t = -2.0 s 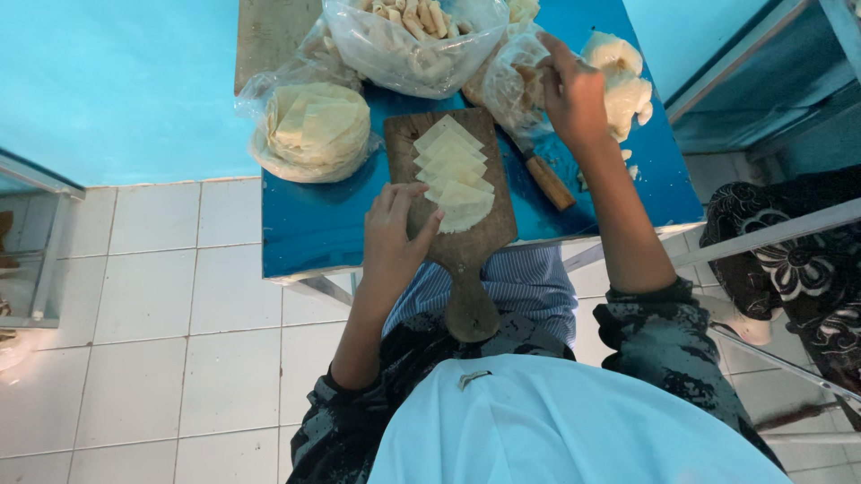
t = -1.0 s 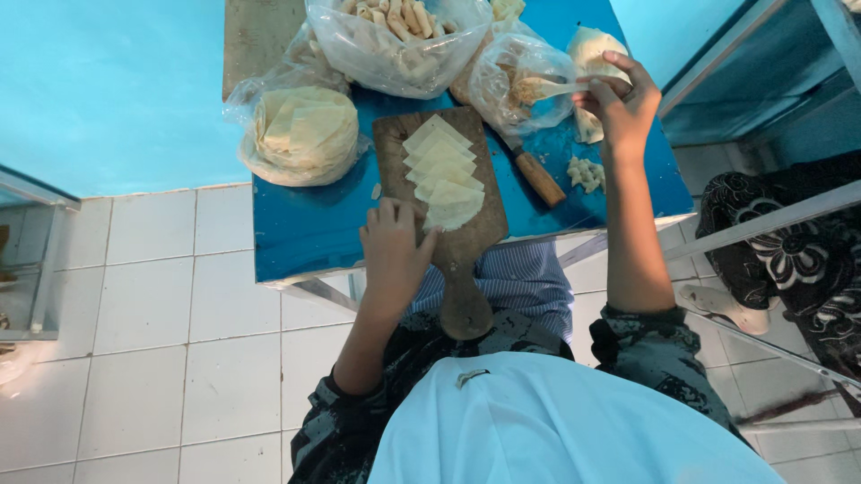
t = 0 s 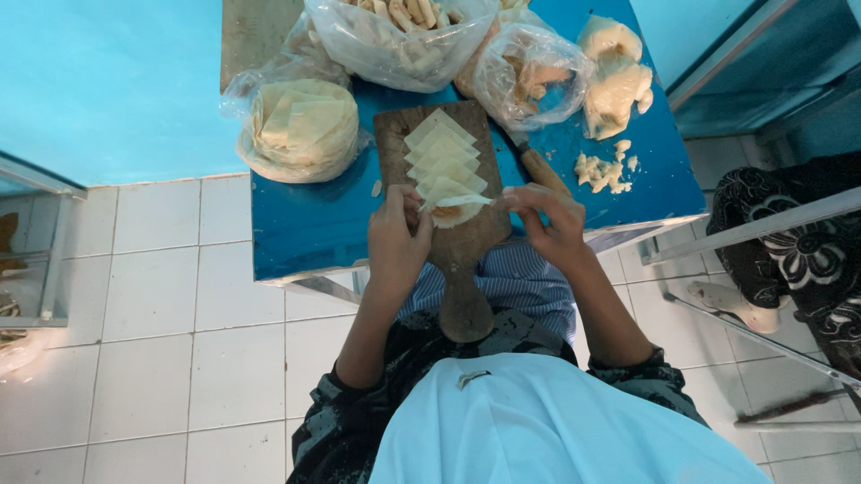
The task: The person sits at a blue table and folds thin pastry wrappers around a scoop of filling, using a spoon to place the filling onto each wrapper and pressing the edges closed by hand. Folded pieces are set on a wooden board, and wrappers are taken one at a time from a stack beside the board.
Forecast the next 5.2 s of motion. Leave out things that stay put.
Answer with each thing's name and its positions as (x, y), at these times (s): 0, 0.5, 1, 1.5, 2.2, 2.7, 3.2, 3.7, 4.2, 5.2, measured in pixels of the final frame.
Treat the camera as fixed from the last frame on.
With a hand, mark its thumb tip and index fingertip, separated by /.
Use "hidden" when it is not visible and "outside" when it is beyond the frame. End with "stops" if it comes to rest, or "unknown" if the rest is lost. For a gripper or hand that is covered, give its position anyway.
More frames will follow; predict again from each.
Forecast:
small plastic spoon: (474, 200) (565, 94) (554, 109) stops
thin pastry wrapper: (453, 211) (456, 205) (461, 205) (453, 200) (452, 202) (451, 203) (452, 202) (451, 202) (446, 198) (445, 193)
left hand: (428, 213)/(416, 200) (436, 209)/(431, 202) (442, 215)/(441, 202) (444, 217)/(447, 198) (450, 230)/(445, 211) (445, 220)/(446, 213) (443, 218)/(447, 210) (442, 216)/(444, 208) (440, 206)/(439, 202) (432, 195)/(429, 183)
right hand: (514, 201)/(512, 193) (598, 102)/(611, 76) (484, 208)/(493, 166) (465, 215)/(467, 178) (465, 217)/(457, 184) (464, 218)/(457, 189) (462, 216)/(456, 178) (461, 213)/(440, 170) (454, 211)/(447, 179) (456, 197)/(445, 166)

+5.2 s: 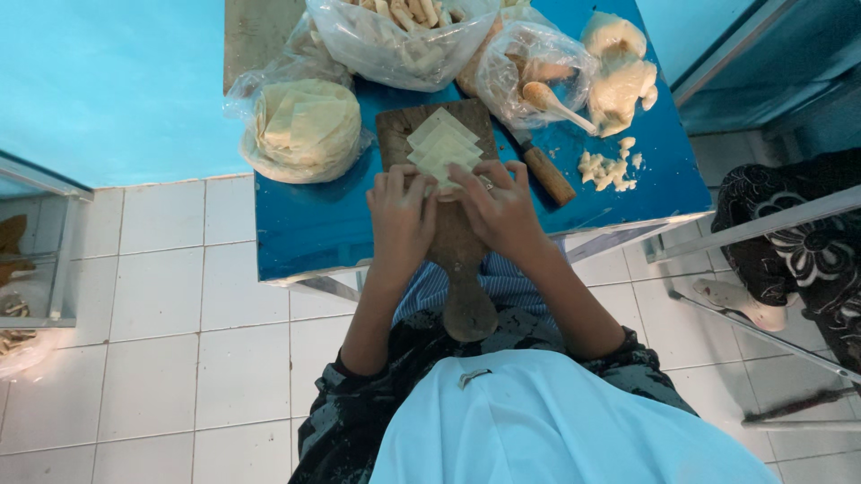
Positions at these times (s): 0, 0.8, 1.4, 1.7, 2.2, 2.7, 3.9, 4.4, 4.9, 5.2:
small plastic spoon: (558, 108) (558, 108) (558, 108) (558, 108) (559, 77) (536, 73) (493, 158) (480, 169) (479, 167) (487, 164)
left hand: (435, 194)/(432, 182) (458, 207)/(439, 171) (448, 201)/(429, 173) (450, 201)/(433, 175) (450, 202)/(433, 175) (454, 201)/(438, 174) (436, 191)/(427, 172) stops
right hand: (459, 196)/(448, 165) (470, 203)/(468, 157) (493, 78)/outside (564, 98)/(582, 58) (575, 83)/(583, 50) (545, 79)/(543, 47) (539, 151)/(550, 123) (518, 167)/(526, 140) (521, 166)/(527, 144) (529, 163)/(540, 139)

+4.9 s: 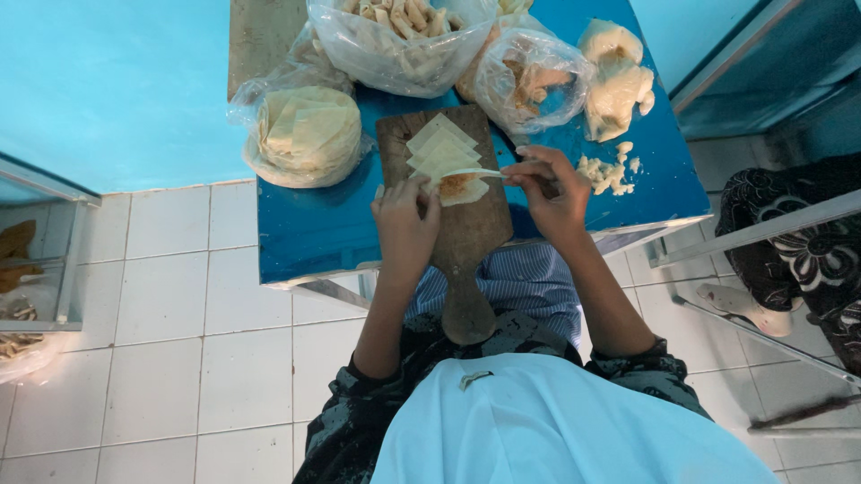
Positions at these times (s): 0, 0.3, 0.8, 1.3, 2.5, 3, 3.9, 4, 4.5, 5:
small plastic spoon: (479, 172) (486, 169) (540, 102) (547, 110) stops
left hand: (436, 194)/(430, 182) (433, 195)/(428, 183) (440, 189)/(438, 174) (443, 192)/(442, 170) (455, 191)/(449, 181) (453, 199)/(454, 191) (449, 188)/(447, 184) (449, 184)/(446, 180) stops
right hand: (521, 170)/(526, 149) (529, 168)/(540, 144) (559, 119)/(576, 81) (485, 191)/(490, 156) (468, 195)/(462, 166) (475, 207)/(477, 161) (469, 188)/(459, 147) (469, 184)/(461, 137) (462, 193)/(452, 160) (467, 179)/(453, 113)

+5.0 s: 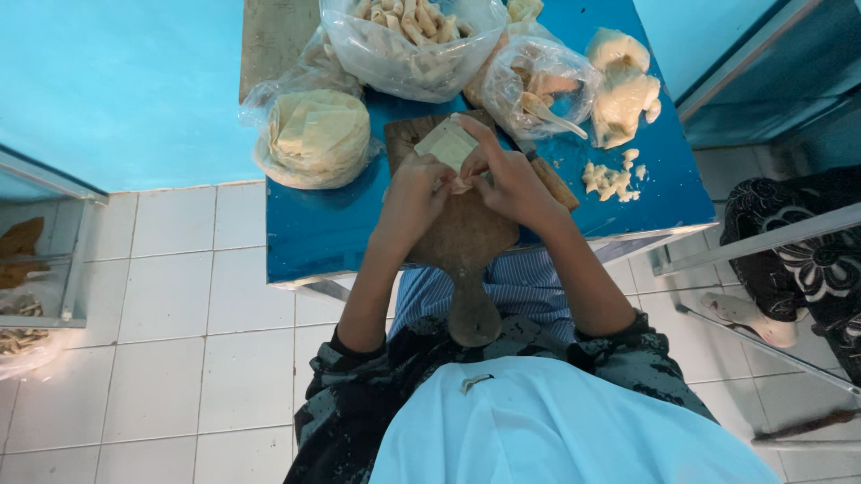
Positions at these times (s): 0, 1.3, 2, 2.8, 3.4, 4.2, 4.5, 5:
small plastic spoon: (553, 117) (553, 117) (553, 117) (554, 105) (555, 99) (557, 94) (568, 93) (482, 159)
thin pastry wrapper: (457, 180) (453, 176) (468, 160) (467, 48) hidden hidden hidden hidden
left hand: (449, 187)/(451, 178) (445, 173)/(446, 166) (461, 173)/(446, 133) (440, 155)/(427, 132) (443, 157)/(427, 134) (444, 178)/(421, 163) (444, 184)/(424, 176) (434, 175)/(427, 163)
right hand: (472, 183)/(460, 118) (465, 180)/(452, 146) (478, 165)/(492, 108) (500, 99)/(512, 20) (575, 121)/(573, 101) (568, 85)/(585, 64) (603, 92)/(623, 73) (516, 150)/(526, 128)

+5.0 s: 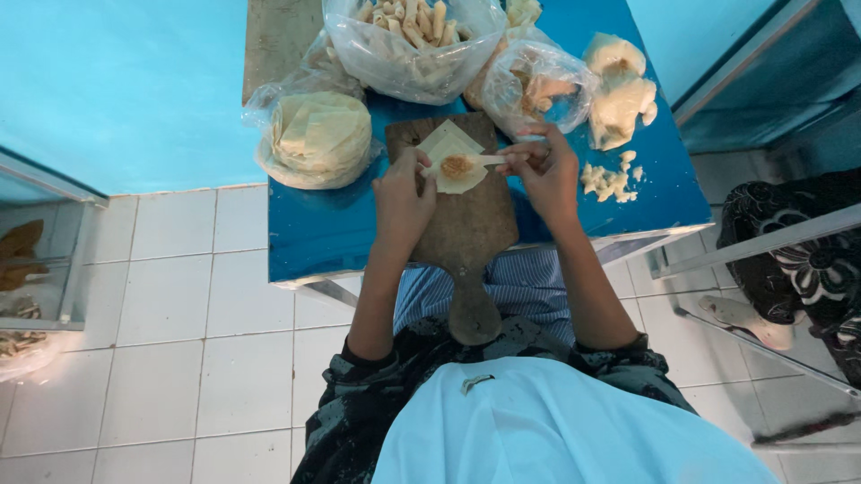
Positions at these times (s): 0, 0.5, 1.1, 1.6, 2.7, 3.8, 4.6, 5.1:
small plastic spoon: (482, 161) (479, 162) (519, 129) (484, 160) (552, 111) stops
left hand: (434, 177)/(427, 165) (437, 179)/(444, 166) (437, 173)/(434, 161) (442, 185)/(455, 166) (448, 176)/(447, 161) (456, 180)/(455, 175) (450, 178)/(451, 174) (447, 172)/(449, 164)
right hand: (515, 153)/(525, 132) (514, 157)/(523, 138) (556, 133)/(568, 111) (518, 157)/(528, 135) (497, 172)/(505, 142) (471, 186)/(474, 151) (467, 181)/(460, 150) (467, 172)/(454, 140)

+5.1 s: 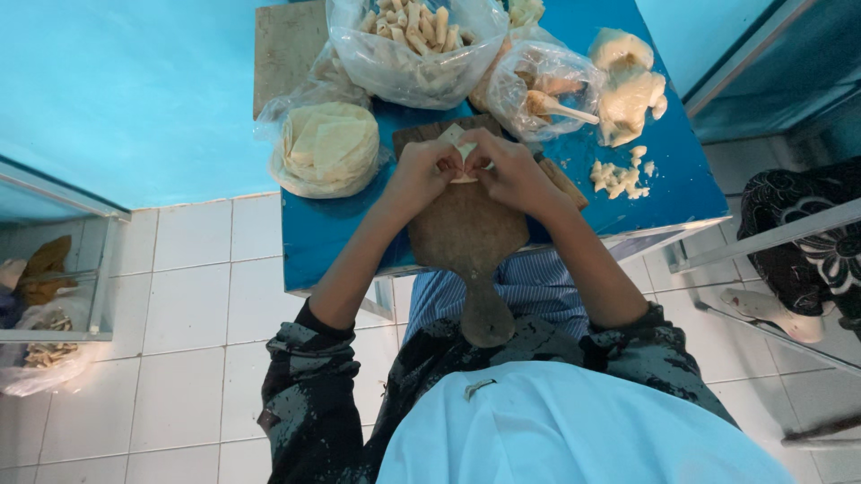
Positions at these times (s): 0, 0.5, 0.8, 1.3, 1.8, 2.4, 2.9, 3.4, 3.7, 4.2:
small plastic spoon: (558, 109) (558, 109) (558, 109) (558, 109) (558, 109) (558, 109) (558, 109) (558, 109) (557, 99) (548, 92)
thin pastry wrapper: (463, 164) (460, 167) (460, 168) (457, 159) (449, 149) (458, 142) (484, 56) hidden hidden hidden
left hand: (456, 174)/(457, 166) (458, 181)/(455, 174) (450, 173)/(453, 164) (450, 166)/(449, 157) (443, 147)/(443, 137) (459, 153)/(445, 114) (447, 130)/(436, 107) (450, 133)/(441, 118) (451, 134)/(443, 125) (456, 139)/(447, 131)
right hand: (476, 173)/(462, 143) (472, 177)/(468, 121) (474, 168)/(463, 115) (468, 169)/(453, 118) (462, 159)/(453, 117) (470, 148)/(479, 94) (498, 108)/(504, 36) (590, 113)/(608, 74) (583, 107)/(587, 77) (555, 84)/(575, 57)

